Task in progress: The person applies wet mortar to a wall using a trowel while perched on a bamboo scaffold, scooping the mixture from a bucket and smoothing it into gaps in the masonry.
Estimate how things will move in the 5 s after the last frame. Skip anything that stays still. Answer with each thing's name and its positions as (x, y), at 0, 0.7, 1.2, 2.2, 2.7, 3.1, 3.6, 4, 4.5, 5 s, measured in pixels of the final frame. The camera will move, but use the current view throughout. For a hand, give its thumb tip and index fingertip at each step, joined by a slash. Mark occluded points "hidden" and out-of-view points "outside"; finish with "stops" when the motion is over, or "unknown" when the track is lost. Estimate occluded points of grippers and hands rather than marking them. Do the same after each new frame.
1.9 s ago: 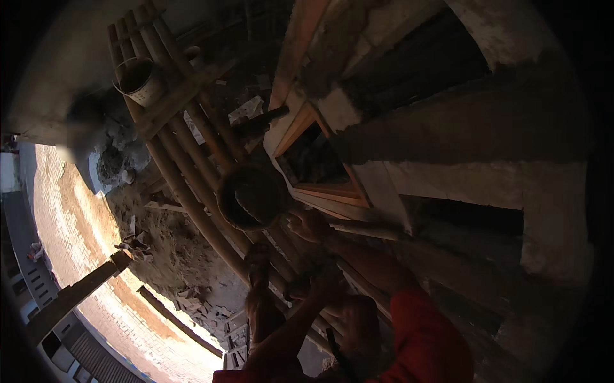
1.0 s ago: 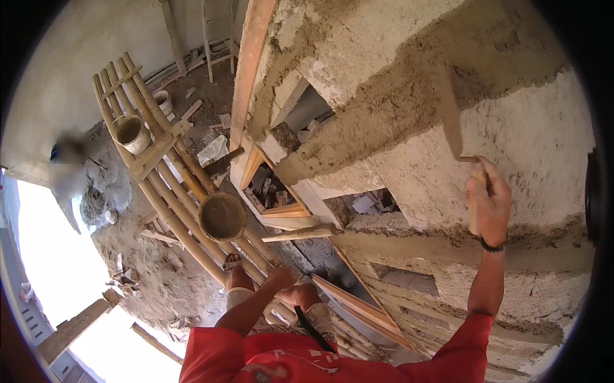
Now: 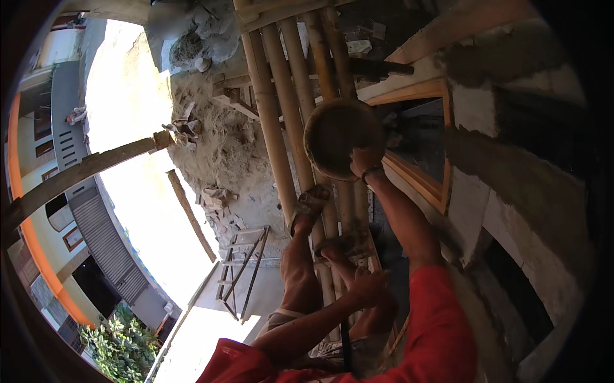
steel trowel with wooden handle: (353, 146) (395, 192) hidden (375, 152) (344, 149) (407, 197) hidden hidden (406, 217) (355, 142)
left hand: (386, 291)/(388, 272) (380, 281)/(386, 266) (405, 299)/(413, 280) (371, 290)/(372, 273) (375, 296)/(378, 281) (364, 281)/(374, 272) (416, 303)/(418, 283) (391, 297)/(395, 282) (369, 297)/(370, 285) (374, 303)/(377, 289)
right hand: (359, 157)/(363, 154) (418, 240)/(429, 217) unknown

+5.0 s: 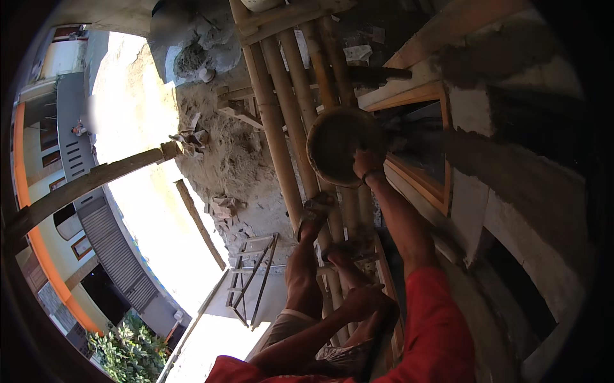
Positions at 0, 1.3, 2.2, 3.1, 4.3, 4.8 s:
steel trowel with wooden handle: (355, 148) hidden (377, 177) (348, 165) hidden (395, 220)
left hand: (377, 304)/(381, 291) (402, 290)/(409, 268) (375, 292)/(376, 276) (365, 281)/(372, 272) (390, 281)/(394, 257) (382, 295)/(383, 280)

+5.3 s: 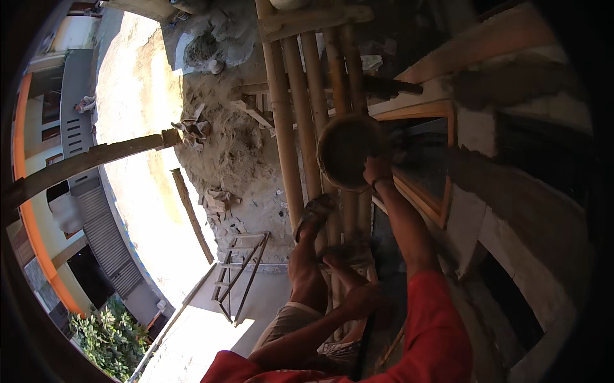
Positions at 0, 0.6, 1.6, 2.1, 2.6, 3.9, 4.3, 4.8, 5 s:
steel trowel with wooden handle: (363, 158) (363, 172) hidden hidden (376, 192) hidden hidden hidden hidden
left hand: (377, 301)/(381, 286) (360, 287)/(367, 280) (412, 292)/(422, 272) (403, 291)/(406, 273) (363, 308)/(367, 297) (401, 295)/(409, 286) (409, 297)/(419, 277) (400, 302)/(406, 279) (406, 301)/(409, 281)
right hand: (366, 165)/(370, 166) (381, 209)/(386, 192) unknown

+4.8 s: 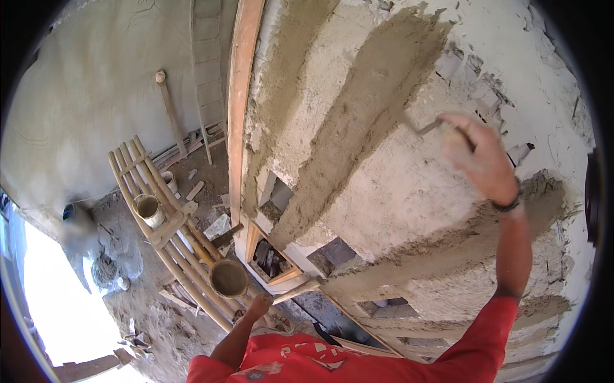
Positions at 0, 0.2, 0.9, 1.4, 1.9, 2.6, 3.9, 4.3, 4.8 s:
steel trowel with wooden handle: (399, 115) (304, 224) (257, 285) (235, 283) (233, 281) (370, 149) (253, 292) (247, 282) (236, 264)
mortar-coated bucket: (228, 279) (228, 279) (228, 279) (228, 279) (228, 279) (228, 279) (226, 279) (229, 276) (199, 245)
left hand: (272, 302)/(269, 295) (275, 300)/(272, 295) (280, 321)/(279, 317) (282, 325)/(279, 319) (275, 319)/(274, 313) (279, 296)/(276, 288) (225, 297)/(213, 298) (219, 288)/(219, 286) (198, 257)/(197, 257)
right hand: (446, 143)/(440, 117) (345, 234)/(341, 217) (265, 284)/(264, 280) (238, 284)/(237, 280) (252, 286)/(247, 277) (463, 190)/(436, 138) (270, 288)/(269, 288) (265, 276)/(265, 273) (250, 271)/(247, 269)

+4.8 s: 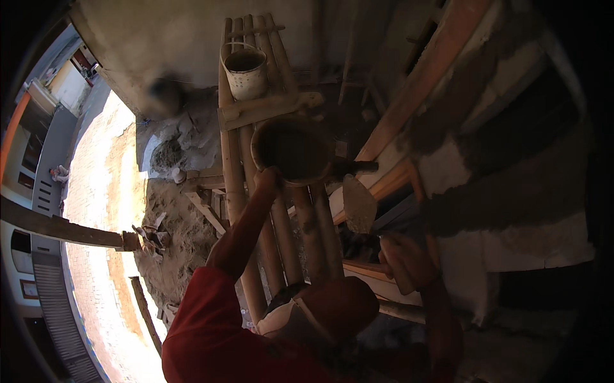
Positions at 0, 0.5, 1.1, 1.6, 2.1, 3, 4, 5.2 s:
steel trowel with wooden handle: (363, 215) (299, 141) (292, 167) stops
mortar-coated bucket: (293, 150) (283, 140) (273, 140) stops
long wooden straightedge: (403, 311) (403, 311) (403, 311) (410, 309) (396, 290) (382, 267) (381, 308) (370, 324)
left hand: (277, 169)/(276, 168) (272, 161)/(277, 161) (245, 165)/(231, 164) (426, 317)/(435, 298) (398, 311)/(397, 283) (443, 342)/(452, 324) unknown
right hand: (393, 246)/(382, 238) (315, 138)/(306, 146) (429, 364)/(428, 360) (393, 316)/(406, 310) (376, 302)/(388, 295) (367, 308)/(357, 302) (378, 348)/(376, 338) outside/(387, 382)

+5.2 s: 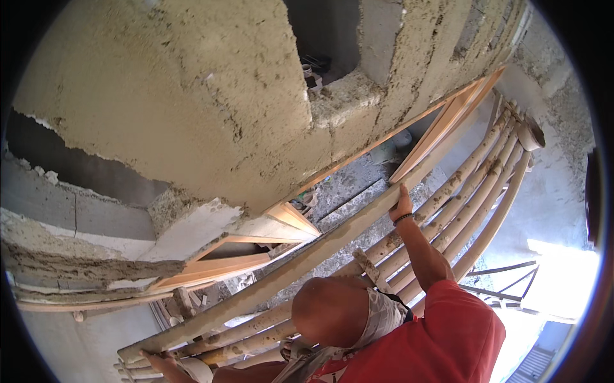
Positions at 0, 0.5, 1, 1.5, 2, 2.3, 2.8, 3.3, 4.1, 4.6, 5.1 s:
long wooden straightedge: (312, 257) (335, 228) (274, 243) (281, 224) (348, 175) (359, 173) (279, 223) (278, 213) (267, 208) (253, 216) (238, 205)
left hand: (137, 352)/(145, 346) (170, 333)/(178, 326) (192, 295)/(197, 291) (201, 277)/(206, 274) (190, 284)/(196, 278) (192, 277)/(200, 272) (199, 273)/(205, 269) (205, 269)/(212, 266) (186, 268)/(193, 264) (173, 272)/(179, 268) (154, 272)/(159, 266)
right hand: (400, 183)/(394, 183) (431, 143)/(424, 142) (437, 126)/(428, 127) (438, 111)/(429, 111) (429, 114)/(424, 114) (440, 118)/(434, 116) (436, 113)/(428, 111) (434, 107)/(425, 108) (437, 101)/(429, 102) (439, 97)/(430, 98) (444, 88)/(434, 89)

